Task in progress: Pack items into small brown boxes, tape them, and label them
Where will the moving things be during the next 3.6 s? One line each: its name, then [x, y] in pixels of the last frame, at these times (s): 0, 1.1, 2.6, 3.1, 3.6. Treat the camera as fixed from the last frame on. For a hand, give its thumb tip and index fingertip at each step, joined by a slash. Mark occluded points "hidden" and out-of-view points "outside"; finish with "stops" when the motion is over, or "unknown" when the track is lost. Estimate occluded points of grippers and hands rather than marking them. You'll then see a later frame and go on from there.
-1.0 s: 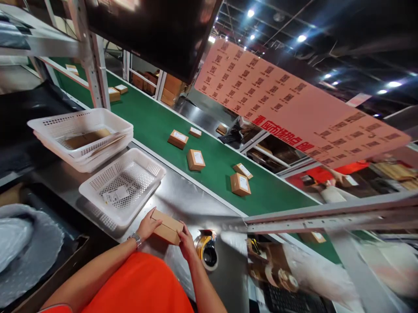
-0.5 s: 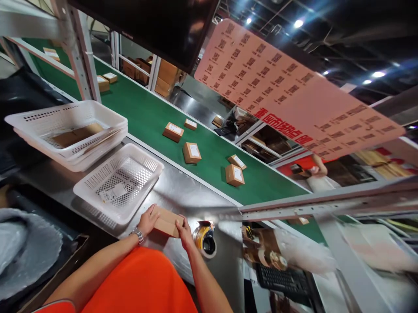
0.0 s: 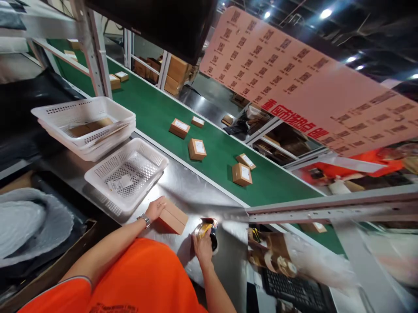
small brown cardboard box: [172, 217] [174, 225] [174, 224] [177, 224] hidden
yellow tape dispenser: [207, 235] [187, 223] [193, 234] [202, 250] [222, 254]
left hand: [167, 204]/[167, 200] [177, 197]/[174, 210] [169, 225]/[177, 211] [173, 238]/[190, 223] unknown
right hand: [195, 233]/[205, 227] [196, 222]/[190, 220] [198, 249]/[193, 235] [205, 264]/[199, 249] [231, 269]/[221, 253]

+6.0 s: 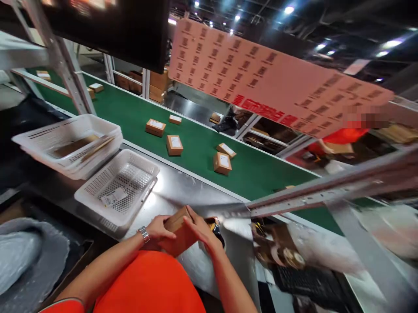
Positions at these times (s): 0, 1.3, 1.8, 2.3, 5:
small brown cardboard box: [179, 231] [173, 214] [172, 212] stops
white shipping label: [115, 197] hidden [150, 225] [186, 249] outside
right hand: [182, 216]/[184, 205] [161, 224]/[177, 207] unknown

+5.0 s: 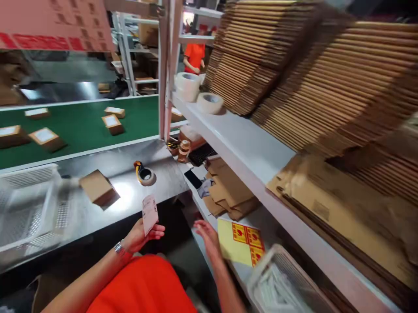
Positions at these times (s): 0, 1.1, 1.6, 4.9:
small brown cardboard box: [98, 188] [98, 188] [100, 187] [121, 122]
white shipping label: [150, 214] [56, 186] [65, 184] [93, 110]
white perforated plastic basket: [26, 209] [26, 209] [26, 209] [105, 188]
left hand: [157, 219]/[154, 221] [77, 209]/[80, 213] [96, 195]/[88, 180] [55, 216]/[71, 215]
right hand: [210, 224]/[209, 226] [93, 185]/[97, 187] [97, 186]/[102, 187] [91, 212]/[101, 206]

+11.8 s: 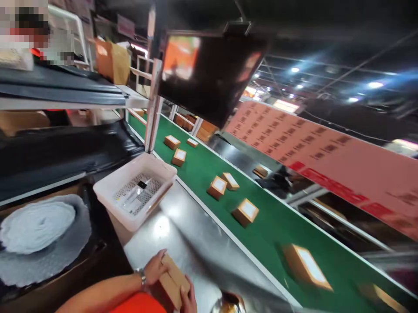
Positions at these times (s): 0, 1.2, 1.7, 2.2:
yellow tape dispenser: [228, 304] [192, 282] [183, 278] [178, 277]
small brown cardboard box: [174, 280] [168, 282] [164, 280] [161, 283]
left hand: [173, 270]/[174, 253] [174, 259]/[176, 255] [170, 239]/[168, 253] [162, 246]/[159, 257]

